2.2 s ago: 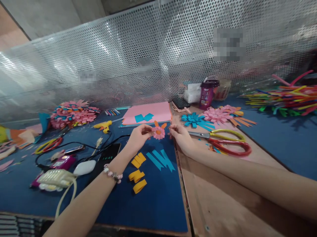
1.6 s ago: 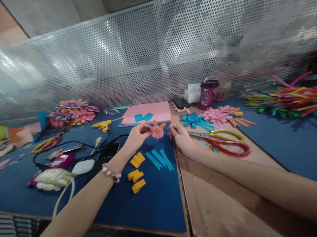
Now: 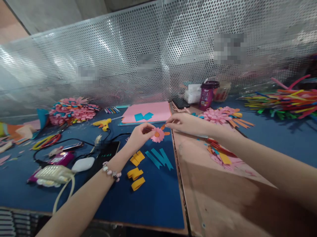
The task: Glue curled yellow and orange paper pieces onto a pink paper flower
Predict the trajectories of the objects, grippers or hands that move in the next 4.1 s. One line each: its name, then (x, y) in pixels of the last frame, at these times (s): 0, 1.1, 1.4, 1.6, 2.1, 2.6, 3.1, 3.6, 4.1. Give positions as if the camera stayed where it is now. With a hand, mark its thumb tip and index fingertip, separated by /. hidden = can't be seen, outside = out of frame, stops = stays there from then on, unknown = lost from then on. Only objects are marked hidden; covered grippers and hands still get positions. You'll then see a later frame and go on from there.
pink paper flower with orange petals: (158, 135) (160, 137) (160, 136) (158, 134) (161, 133) (160, 141) (147, 163) (156, 157) (155, 169)
blue paper ribbon strip: (153, 159) (153, 159) (153, 159) (153, 159) (153, 159) (153, 159) (151, 150) (149, 141) (148, 139)
blue paper ribbon strip: (159, 157) (159, 157) (159, 157) (159, 157) (159, 157) (159, 157) (157, 148) (154, 140) (153, 138)
blue paper ribbon strip: (166, 159) (166, 159) (166, 159) (166, 159) (166, 159) (166, 159) (164, 149) (162, 140) (165, 145)
left hand: (156, 132)/(156, 130) (159, 133)/(160, 130) (159, 134)/(159, 130) (157, 132)/(157, 128) (154, 125)/(154, 123) (146, 152)/(142, 147) (142, 156)/(143, 150) (143, 154)/(142, 149) (149, 155)/(147, 152)
right hand: (167, 125)/(167, 126) (163, 133)/(166, 137) (161, 133)/(165, 137) (161, 133)/(162, 136) (166, 134)/(167, 137) (162, 138)/(167, 143) (153, 159)/(155, 165) (160, 151)/(159, 154) (160, 162)/(162, 166)

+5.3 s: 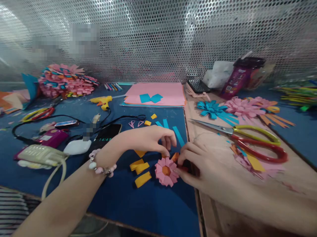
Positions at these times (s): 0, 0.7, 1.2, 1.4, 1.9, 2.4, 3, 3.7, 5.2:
pink paper flower with orange petals: (166, 171) (165, 168) (164, 167) (165, 167) (164, 167) (165, 166) (166, 166) stops
curled yellow paper piece: hidden (143, 148) (144, 149) (148, 151) (156, 155) (158, 155) (157, 155) (157, 152) (157, 152)
left hand: (170, 156)/(175, 149) (145, 144)/(144, 138) (146, 148)/(144, 146) (149, 150)/(147, 147) (156, 152)/(156, 151) (159, 153)/(159, 150) (159, 153)/(159, 150) (158, 154)/(159, 148) (157, 154)/(166, 145)
right hand: (178, 167)/(182, 169) (175, 177)/(173, 172) (174, 177)/(171, 170) (175, 175)/(171, 169) (175, 174)/(171, 169) (174, 174)/(172, 172) stops

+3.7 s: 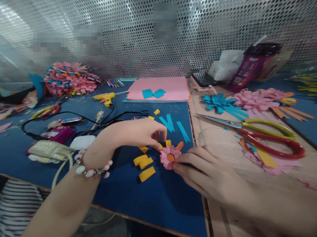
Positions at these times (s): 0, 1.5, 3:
left hand: (162, 149)/(163, 144) (161, 149)/(170, 140) (148, 152)/(149, 148)

